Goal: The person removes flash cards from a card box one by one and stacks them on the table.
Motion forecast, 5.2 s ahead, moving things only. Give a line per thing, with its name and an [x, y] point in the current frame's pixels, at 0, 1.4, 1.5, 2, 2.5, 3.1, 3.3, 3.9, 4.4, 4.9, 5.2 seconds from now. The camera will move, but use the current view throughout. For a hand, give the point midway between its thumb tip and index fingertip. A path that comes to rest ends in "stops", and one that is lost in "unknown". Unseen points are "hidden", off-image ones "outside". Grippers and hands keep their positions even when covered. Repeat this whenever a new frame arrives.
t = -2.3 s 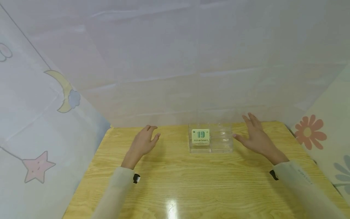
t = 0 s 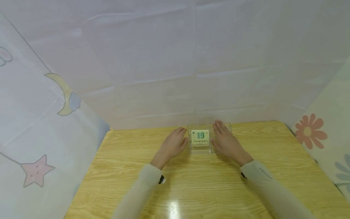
left hand: [190, 134] [204, 136] [204, 136] [204, 137] [204, 137] [204, 137] stops

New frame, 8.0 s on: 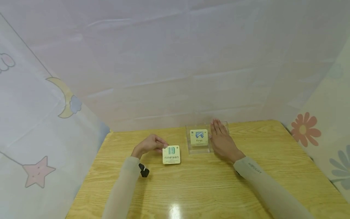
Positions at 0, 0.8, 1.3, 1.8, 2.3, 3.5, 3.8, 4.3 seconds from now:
left hand: [171, 146] [170, 152] [170, 152] [170, 151] [170, 151] [174, 140] [178, 138] [184, 134]

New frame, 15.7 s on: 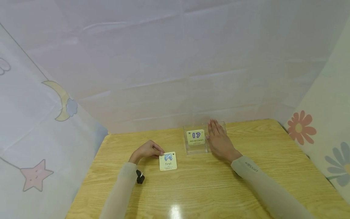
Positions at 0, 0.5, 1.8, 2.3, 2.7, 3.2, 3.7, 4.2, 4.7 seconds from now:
left hand: [166, 155] [167, 154] [169, 147] [174, 142] [179, 138] [184, 134] [194, 134] [199, 134] [202, 136]

